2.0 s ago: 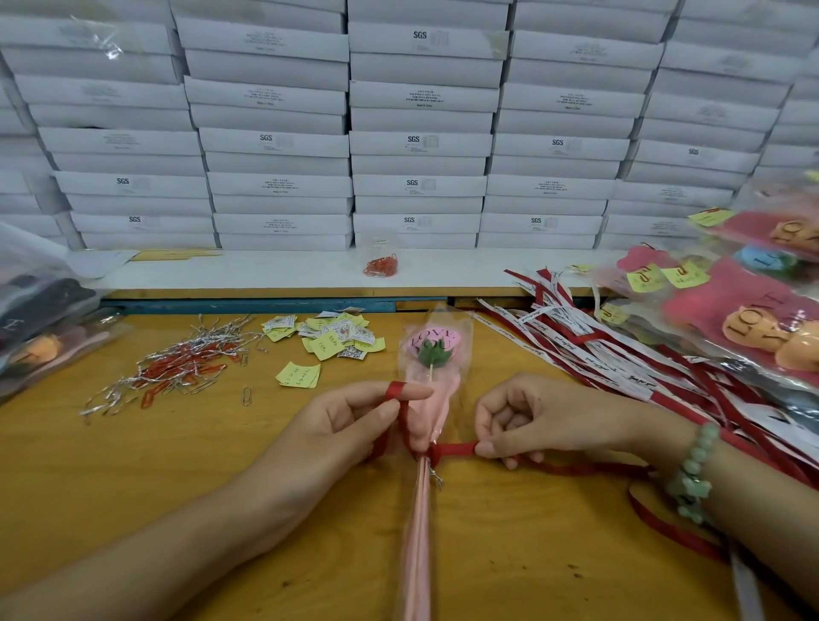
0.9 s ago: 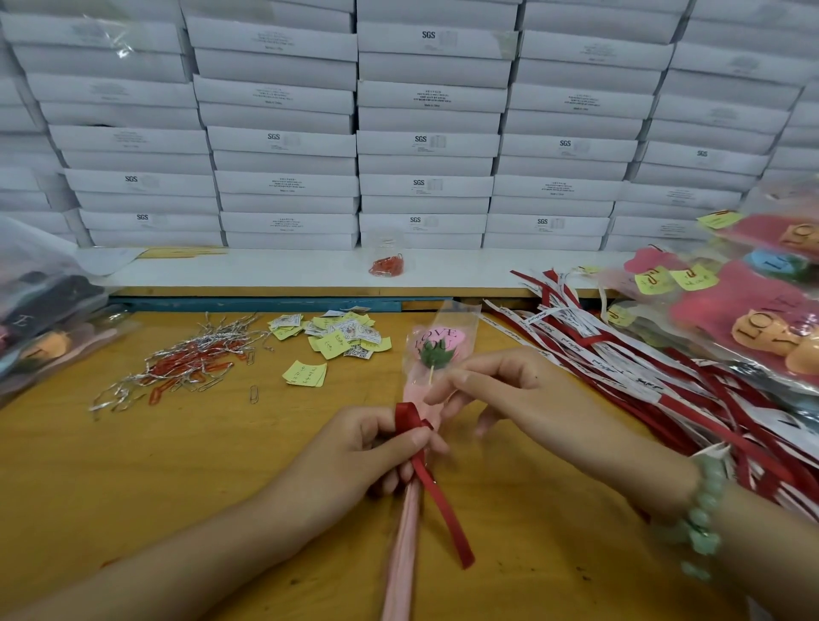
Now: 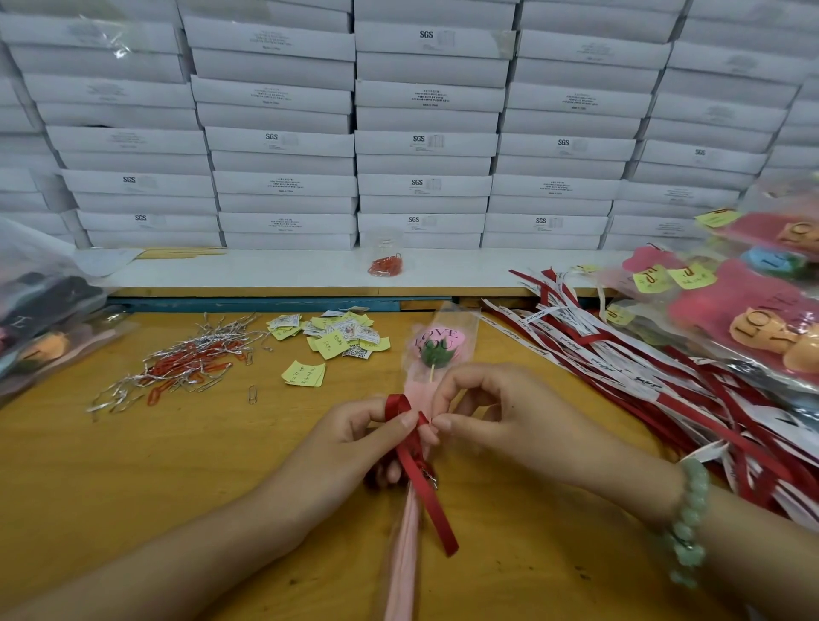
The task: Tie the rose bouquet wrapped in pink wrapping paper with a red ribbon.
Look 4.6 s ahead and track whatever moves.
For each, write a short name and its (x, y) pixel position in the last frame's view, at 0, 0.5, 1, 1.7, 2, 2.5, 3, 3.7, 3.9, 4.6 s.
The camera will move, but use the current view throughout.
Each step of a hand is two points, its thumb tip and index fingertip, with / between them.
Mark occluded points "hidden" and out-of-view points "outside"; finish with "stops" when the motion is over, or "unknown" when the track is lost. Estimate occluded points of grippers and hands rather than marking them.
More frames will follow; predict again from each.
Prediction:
pink rose bouquet in pink wrapping: (418, 433) (417, 429) (420, 430) (436, 430) (438, 430) (436, 430) (434, 431) (451, 425) (453, 426) (457, 429)
red ribbon: (409, 446) (409, 446) (415, 442) (430, 437) (433, 432) (432, 436) (437, 445) (452, 439) (453, 441) (458, 442)
left hand: (421, 412)/(441, 445) (421, 430)/(421, 425) (415, 431)/(417, 414) (427, 447)/(432, 435) (423, 450)/(432, 440) (412, 446)/(431, 440) (417, 457)/(440, 455) (437, 469)/(444, 460) (432, 467)/(439, 457) (433, 447)/(459, 435)
right hand: (430, 423)/(432, 423) (423, 434)/(431, 434) (410, 444)/(418, 442) (427, 432)/(417, 410) (430, 439)/(429, 422) (433, 434)/(423, 420) (424, 429)/(428, 409) (472, 412)/(474, 404) (481, 412)/(481, 403) (475, 366)/(451, 380)

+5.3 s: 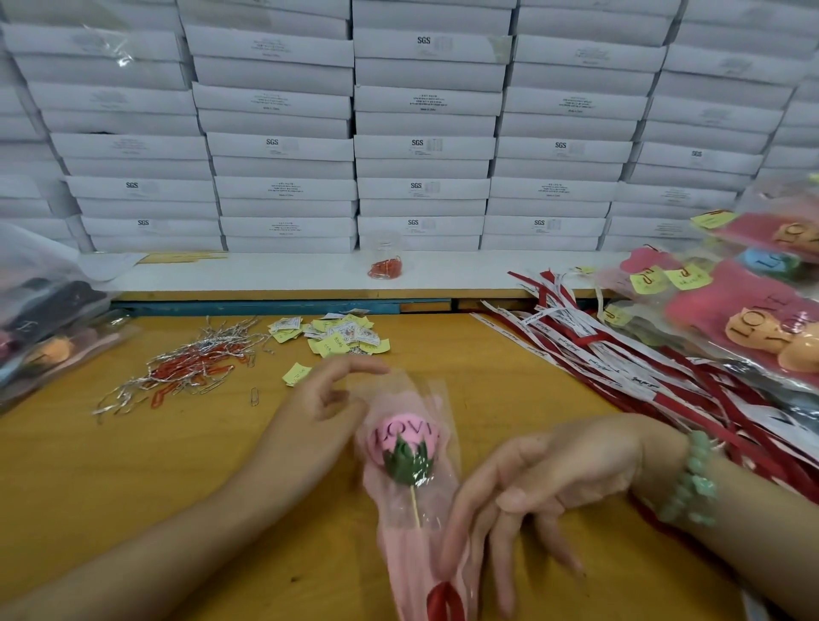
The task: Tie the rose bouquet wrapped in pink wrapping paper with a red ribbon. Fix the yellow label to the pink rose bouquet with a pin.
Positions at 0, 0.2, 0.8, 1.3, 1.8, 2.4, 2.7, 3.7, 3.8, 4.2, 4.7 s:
pink rose bouquet in pink wrapping: (416, 525) (406, 536) (402, 526) (402, 526) (402, 526) (402, 526) (402, 526) (395, 518) stops
yellow paper label: (297, 374) (297, 374) (308, 376) (297, 374) (286, 354) (354, 381) (387, 358) (384, 378) (384, 378) (382, 378) (373, 388)
silver paper clip: (255, 397) (255, 397) (255, 397) (255, 397) (255, 397) (255, 397) (255, 397) (253, 385) (252, 383) (303, 353) (361, 374)
left hand: (363, 398)/(395, 369) (298, 340)/(323, 310) (298, 378)/(309, 366) (288, 378)/(295, 357) (270, 345)/(283, 337) (349, 366)/(368, 349) (269, 323)/(287, 301) (257, 379)/(269, 378) (253, 374)/(266, 377) (308, 350)/(316, 353) (362, 382)/(368, 381)
right hand: (488, 487)/(436, 534) outside (451, 377)/(456, 408) (435, 348)/(426, 364) (436, 337)/(425, 356) (354, 362)/(355, 361) (392, 345)/(395, 368) (381, 369)/(396, 372) (381, 369)/(394, 372) (378, 372)/(387, 359) (367, 381)/(375, 363)

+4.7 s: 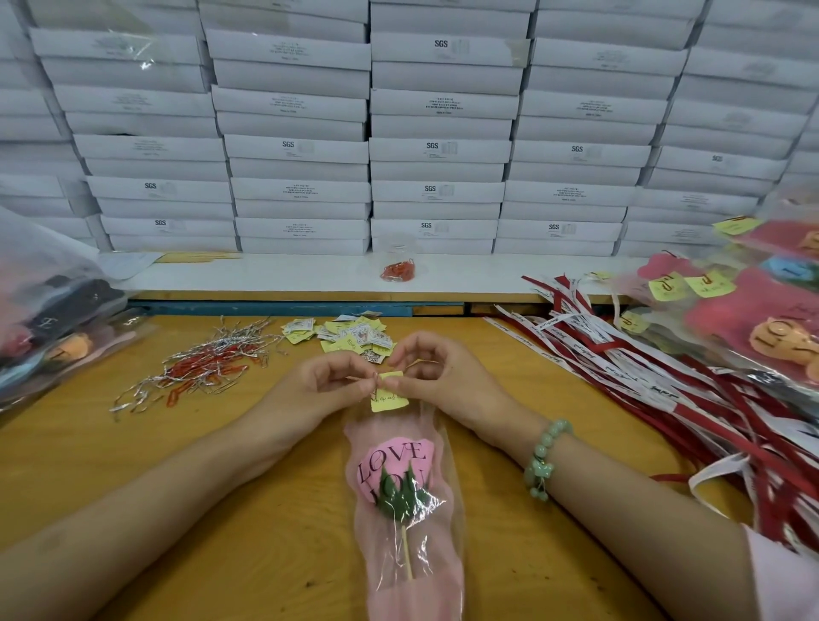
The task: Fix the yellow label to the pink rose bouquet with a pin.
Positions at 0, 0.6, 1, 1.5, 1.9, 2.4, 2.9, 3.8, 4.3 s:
pink rose bouquet in pink wrapping: (407, 528) (394, 530) (390, 529) (386, 528) (388, 529) (388, 531) (387, 531) (383, 530) (379, 529)
yellow paper label: (389, 392) (384, 399) (382, 397) (377, 400) (378, 398) (378, 401) (373, 403) stops
silver paper clip: (377, 378) (379, 376) (379, 374) (373, 380) (377, 376) (391, 355) (378, 375) (378, 382) (373, 388)
left hand: (376, 385)/(382, 384) (376, 387)/(387, 382) (380, 390)/(380, 392) (378, 390)/(374, 393) (377, 383)/(381, 386) (378, 400)/(377, 382) (375, 393)/(369, 380) (373, 394)/(368, 385) (370, 391)/(364, 376)
right hand: (381, 384)/(389, 366) (374, 378)/(378, 374) (380, 365)/(383, 368) (376, 380)/(373, 371) (379, 369)/(375, 366) (397, 351)/(384, 348) (381, 364)/(379, 356) (377, 369)/(378, 364) (373, 376)/(373, 370)

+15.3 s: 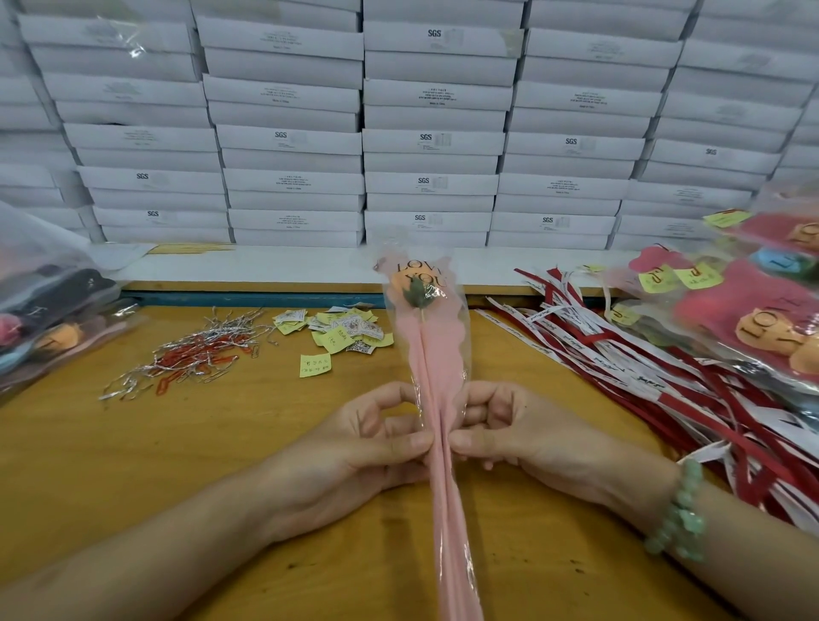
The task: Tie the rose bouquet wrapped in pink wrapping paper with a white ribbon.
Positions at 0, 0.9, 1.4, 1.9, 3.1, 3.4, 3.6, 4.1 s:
silver twist tie: hidden hidden hidden hidden hidden (396, 333) (461, 419) (458, 441)
left hand: (440, 449)/(449, 402) (447, 461)/(428, 434) (447, 449)/(425, 434) (186, 322)/(191, 326) (218, 285)/(218, 293) (389, 345)/(391, 342) (444, 426)/(471, 418) (448, 444)/(462, 433)
right hand: (443, 442)/(432, 423) (436, 447)/(412, 393) (449, 453)/(438, 411) (452, 457)/(441, 413) (452, 455)/(441, 411) (450, 454)/(439, 411) (448, 451)/(434, 409) (454, 458)/(434, 401)

